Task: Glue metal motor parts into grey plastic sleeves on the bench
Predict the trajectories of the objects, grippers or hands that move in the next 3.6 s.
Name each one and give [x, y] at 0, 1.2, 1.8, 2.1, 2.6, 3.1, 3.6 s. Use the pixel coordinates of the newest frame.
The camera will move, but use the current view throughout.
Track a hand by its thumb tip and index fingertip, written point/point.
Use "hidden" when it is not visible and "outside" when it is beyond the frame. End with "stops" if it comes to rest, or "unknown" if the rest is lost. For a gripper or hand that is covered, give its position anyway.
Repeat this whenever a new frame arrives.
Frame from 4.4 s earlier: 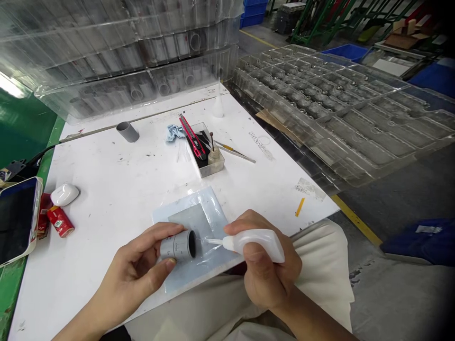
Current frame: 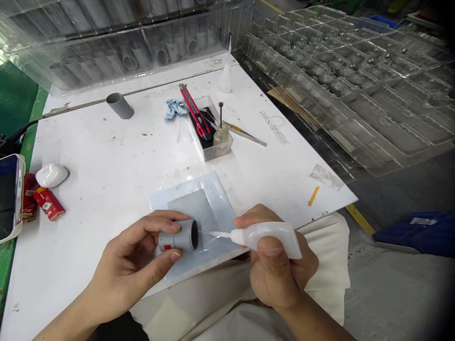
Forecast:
white glue bottle: [268, 238] [277, 242] [267, 233] [267, 234] [268, 236] [289, 235] [258, 231]
left hand: [176, 246]/[179, 233] [175, 242]/[175, 217] [177, 242]/[179, 220] [178, 244]/[178, 220] [177, 244]/[180, 223] [175, 245]/[180, 229] [168, 244]/[173, 247]
right hand: [259, 239]/[244, 224] [268, 245]/[253, 226] [255, 234]/[241, 220] [257, 236]/[243, 222] [258, 238]/[244, 225] [298, 235]/[259, 229] [247, 230]/[228, 230]

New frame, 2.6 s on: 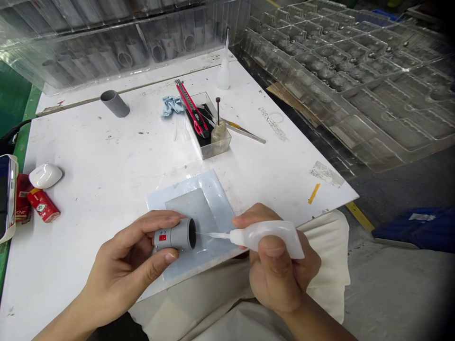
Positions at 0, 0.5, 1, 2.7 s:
white glue bottle: [268, 236] [290, 236] [257, 231] [265, 222]
left hand: [175, 245]/[177, 223] [173, 246]/[177, 229] [166, 244]/[170, 248] [169, 243]/[170, 242]
right hand: [258, 238]/[243, 225] [300, 235]/[259, 229] [246, 230]/[227, 230] [264, 215]/[237, 217]

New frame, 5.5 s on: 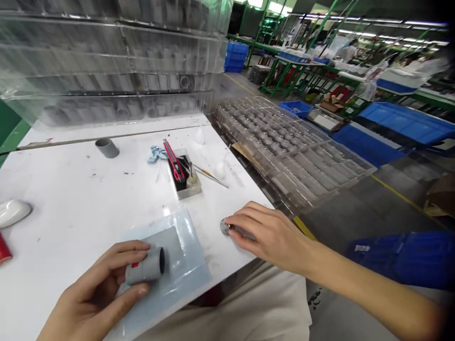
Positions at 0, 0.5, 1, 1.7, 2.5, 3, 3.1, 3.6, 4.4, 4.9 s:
grey plastic sleeve: hidden [144, 270] [146, 273] [146, 274] [147, 273] [149, 271] [149, 265] [148, 249] [151, 255] [152, 252]
metal motor part: [226, 226] [222, 228] [195, 246] [166, 270] [165, 271] [170, 262] [170, 255] [149, 249] [152, 256] [151, 254]
thin metal rod tool: [191, 170] [191, 170] [191, 170] [191, 170] [191, 170] [191, 170] [191, 170] [191, 170] [191, 169] [161, 239]
right hand: [234, 232]/[226, 225] [229, 230]/[224, 221] [202, 252]/[196, 245] [176, 279]/[167, 267] [173, 277]/[164, 266] [174, 265]/[171, 260] [175, 259]/[171, 256] [171, 271]/[156, 267] [192, 167]/[193, 167] [173, 240]/[154, 234]

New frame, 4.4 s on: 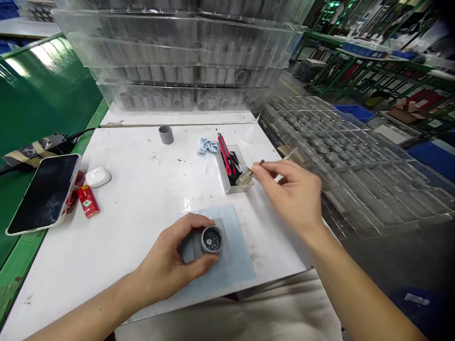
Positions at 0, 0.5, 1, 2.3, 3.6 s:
grey plastic sleeve: [210, 241] [211, 238] [213, 238] [214, 253] [217, 255]
metal motor part: [211, 242] [211, 240] [212, 239] [213, 252] [217, 253]
thin metal rod tool: [256, 168] [247, 231] [229, 231] [316, 212] [295, 238]
left hand: [211, 253]/[215, 228] [215, 252]/[214, 227] [216, 251]/[213, 227] [209, 261]/[218, 238] [208, 262]/[225, 237]
right hand: [259, 166]/[258, 167] [252, 235]/[248, 225] [231, 233]/[225, 224] [261, 226]/[259, 208] [290, 226]/[287, 228]

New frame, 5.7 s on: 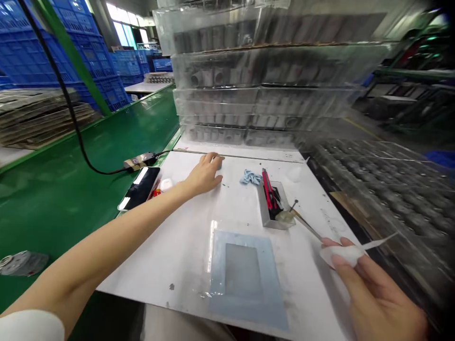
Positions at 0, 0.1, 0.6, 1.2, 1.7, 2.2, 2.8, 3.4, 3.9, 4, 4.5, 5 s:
grey plastic sleeve: hidden [221, 162] [246, 260] [263, 278] [268, 277] [269, 280] [268, 280] [264, 277] [263, 277] [264, 276] [275, 274] [266, 275]
white glue bottle: hidden [343, 257] [362, 291] outside [333, 340] [312, 311] [308, 310] [309, 307] [309, 303] [310, 302] [349, 325] [327, 325]
left hand: [224, 177]/[225, 162] [229, 167]/[228, 154] [228, 267]/[221, 248] [232, 275]/[231, 260] [231, 264]/[231, 261] [224, 288]/[234, 277] [223, 289]/[234, 277] [223, 288]/[233, 276] [224, 289]/[233, 275] [226, 288]/[233, 275] [224, 261]/[228, 251] [227, 284]/[231, 266]

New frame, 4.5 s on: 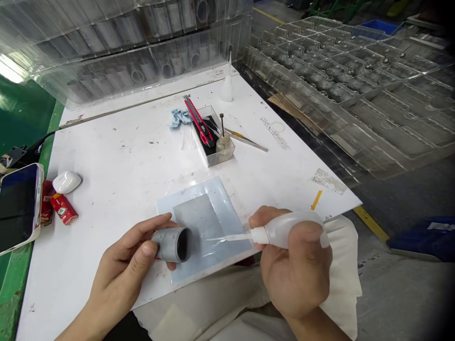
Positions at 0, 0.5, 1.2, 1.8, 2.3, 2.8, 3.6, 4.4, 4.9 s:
grey plastic sleeve: [172, 244] [176, 240] [180, 244] [180, 244] [180, 244] [178, 236] [180, 240] [180, 240] [180, 248]
white glue bottle: [291, 230] [274, 238] [259, 234] [260, 233] [265, 228] [275, 231] [258, 234] [262, 233] [282, 237]
left hand: [157, 236]/[168, 218] [179, 251]/[172, 234] [177, 252]/[180, 239] [176, 253]/[180, 239] [176, 254]/[180, 239] [176, 254]/[178, 245] [174, 255]/[179, 251] [173, 255]/[178, 255] [179, 257]/[180, 231]
right hand: [304, 219]/[256, 226] [267, 232]/[244, 227] [246, 233]/[231, 229] [248, 230]/[233, 231] [258, 225]/[237, 232] [273, 228]/[245, 226] [243, 232]/[230, 225] [255, 229]/[234, 233] [286, 234]/[250, 229]

